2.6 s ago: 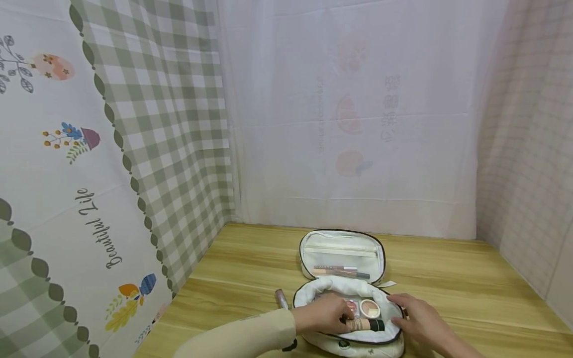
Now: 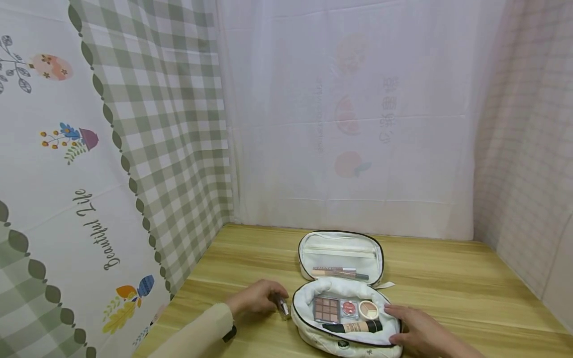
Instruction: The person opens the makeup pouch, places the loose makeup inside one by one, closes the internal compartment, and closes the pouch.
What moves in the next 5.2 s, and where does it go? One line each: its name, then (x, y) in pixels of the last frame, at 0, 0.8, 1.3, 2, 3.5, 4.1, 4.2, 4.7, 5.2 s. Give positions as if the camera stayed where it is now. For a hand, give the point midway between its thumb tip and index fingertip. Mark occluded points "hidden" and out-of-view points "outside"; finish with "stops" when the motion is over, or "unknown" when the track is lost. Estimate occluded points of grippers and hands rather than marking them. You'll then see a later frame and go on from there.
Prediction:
mauve lip gloss with silver cap: (281, 305) (278, 303) (273, 290) (304, 280) (339, 294) stops
left hand: (286, 307) (280, 307) (278, 295) (307, 286) (339, 299) (337, 298) (334, 297) (333, 294) (326, 287)

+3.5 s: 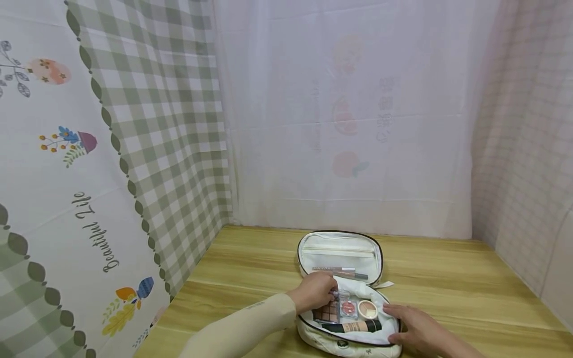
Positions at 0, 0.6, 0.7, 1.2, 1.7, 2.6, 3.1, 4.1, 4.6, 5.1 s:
left hand: (339, 298) (336, 298) (334, 297) (333, 294) (325, 287) (308, 272) (305, 264) (305, 252) (308, 248) (309, 248)
right hand: (392, 328) (392, 327) (392, 327) (392, 327) (391, 326) (393, 308) (394, 289) (391, 260) (389, 253) (386, 250)

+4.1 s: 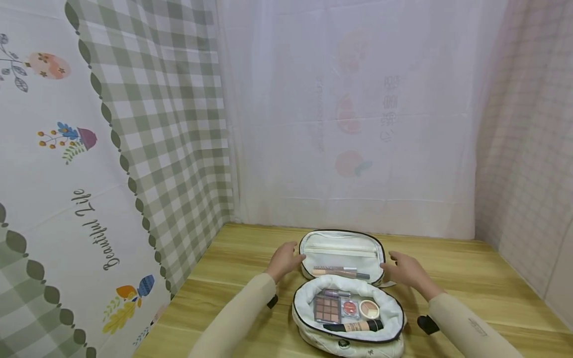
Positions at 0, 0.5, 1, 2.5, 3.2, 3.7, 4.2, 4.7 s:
left hand: (306, 251) (309, 248) (310, 247) (313, 243) (312, 244) (311, 243) (338, 250) (376, 262)
right hand: (393, 261) (392, 253) (389, 250) stops

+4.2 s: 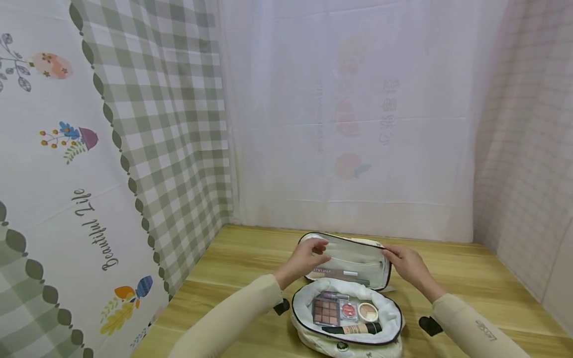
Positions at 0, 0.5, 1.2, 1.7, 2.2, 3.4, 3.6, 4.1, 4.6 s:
left hand: (336, 252) (374, 265) (384, 273) (384, 269) (389, 271) (378, 268) (374, 268) (367, 269) (358, 267)

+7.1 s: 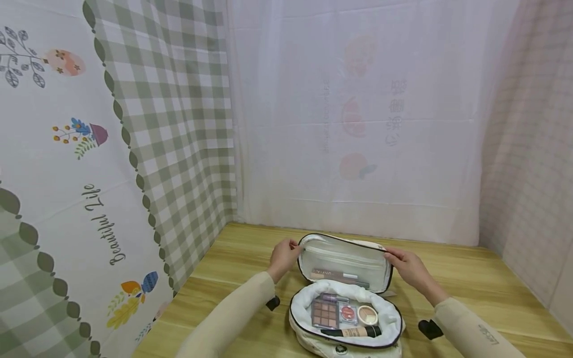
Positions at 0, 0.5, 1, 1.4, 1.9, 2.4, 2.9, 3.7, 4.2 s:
cream makeup pouch with brown handle: (346, 297) (345, 297) (346, 295) (346, 290) (345, 298) (346, 304) (345, 309) stops
left hand: (305, 249) (307, 247) (310, 244) (309, 234) (307, 246) (309, 272) (310, 317) (314, 327) (321, 290)
right hand: (391, 253) (393, 259) (394, 261) (396, 247) (395, 262) (395, 278) (393, 326) (393, 335) (395, 335)

